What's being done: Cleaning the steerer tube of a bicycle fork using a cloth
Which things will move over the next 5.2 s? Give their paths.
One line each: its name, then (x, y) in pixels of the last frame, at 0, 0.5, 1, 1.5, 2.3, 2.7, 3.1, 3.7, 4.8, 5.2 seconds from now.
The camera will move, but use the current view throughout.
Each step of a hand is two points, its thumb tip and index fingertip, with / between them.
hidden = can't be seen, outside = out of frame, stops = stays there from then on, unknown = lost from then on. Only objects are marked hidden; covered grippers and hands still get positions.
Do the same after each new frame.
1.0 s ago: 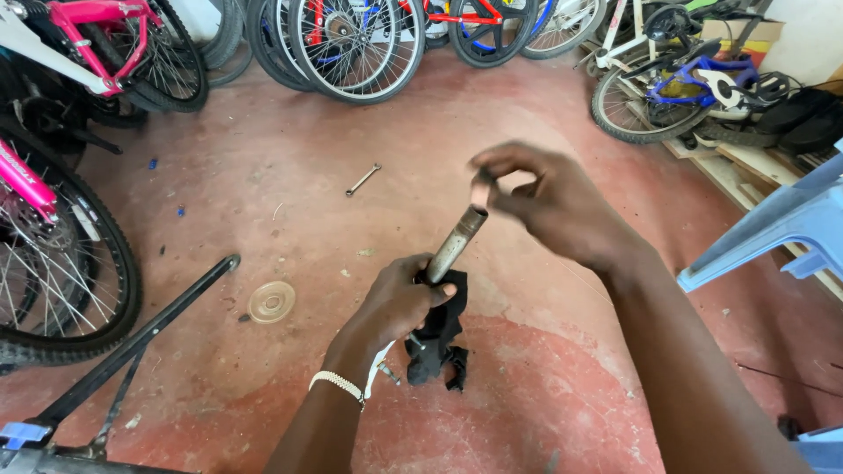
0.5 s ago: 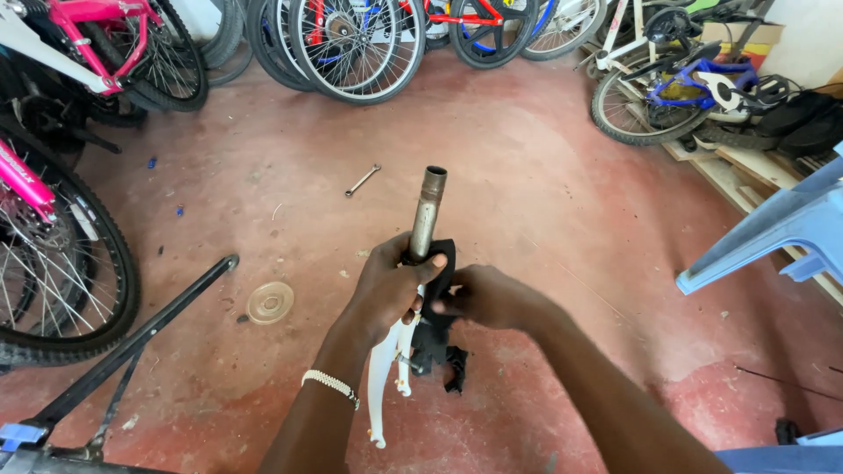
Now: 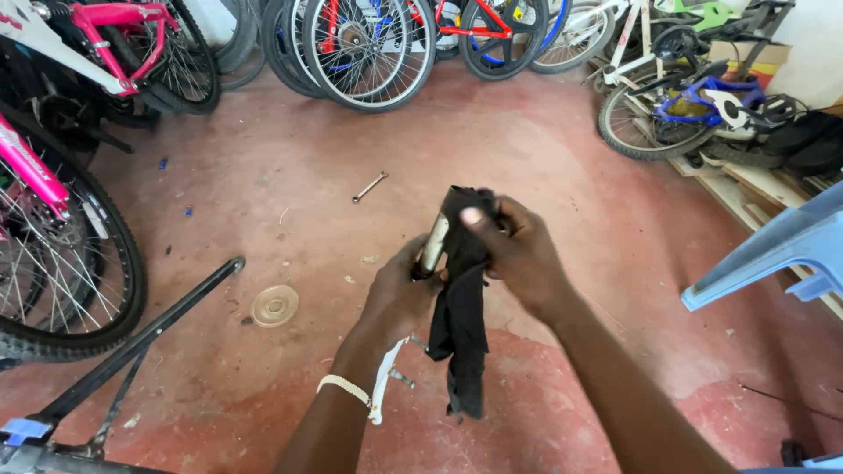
white bicycle fork with metal steerer tube: (419, 283) (461, 304) (448, 318) (461, 315) (430, 297) (414, 290) (416, 288) (431, 287) (439, 304) (437, 309)
black cloth: (464, 292) (490, 281) (491, 320) (489, 275) (474, 303) (446, 295) (443, 296) (460, 240) (459, 261) (470, 277)
left hand: (447, 271)/(427, 239) (483, 301)/(487, 292) (470, 305)/(476, 298) (480, 294)/(482, 286) (454, 273)/(453, 267) (437, 259)/(435, 253) (436, 256)/(437, 256) (458, 284)/(461, 278) (454, 280)/(457, 275) (460, 287)/(459, 285)
right hand: (465, 216)/(475, 219) (471, 230)/(483, 242) (487, 214)/(471, 243) (494, 211)/(466, 231) (521, 245)/(503, 258) (500, 249)/(496, 266) (465, 225)/(465, 243) (447, 218)/(473, 195) (439, 216)/(446, 217) (468, 212)/(473, 227)

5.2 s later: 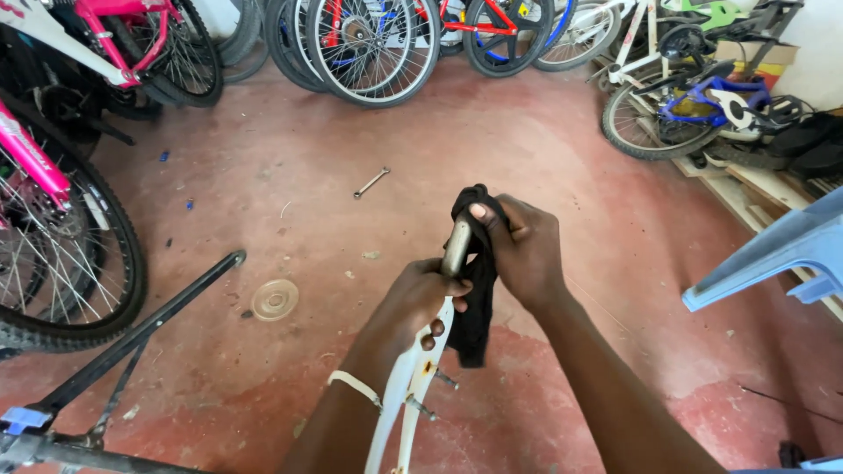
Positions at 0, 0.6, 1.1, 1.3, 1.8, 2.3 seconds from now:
white bicycle fork with metal steerer tube: (441, 305) (445, 289) (430, 280) (427, 280) (432, 281) (440, 291)
black cloth: (476, 274) (499, 236) (468, 308) (461, 287) (453, 323) (461, 313)
metal headset bearing ring: hidden (448, 281) (429, 257) (424, 242) (437, 248) (469, 211)
left hand: (464, 284)/(463, 282) (479, 301)/(460, 274) (454, 277)/(437, 220) (451, 262)/(429, 216) (396, 202)/(456, 241) (422, 213)/(440, 232)
right hand: (475, 209)/(479, 224) (520, 170)/(531, 179) (460, 222)/(459, 252) (493, 210)/(489, 218) (423, 271)/(435, 258) (456, 230)/(464, 218)

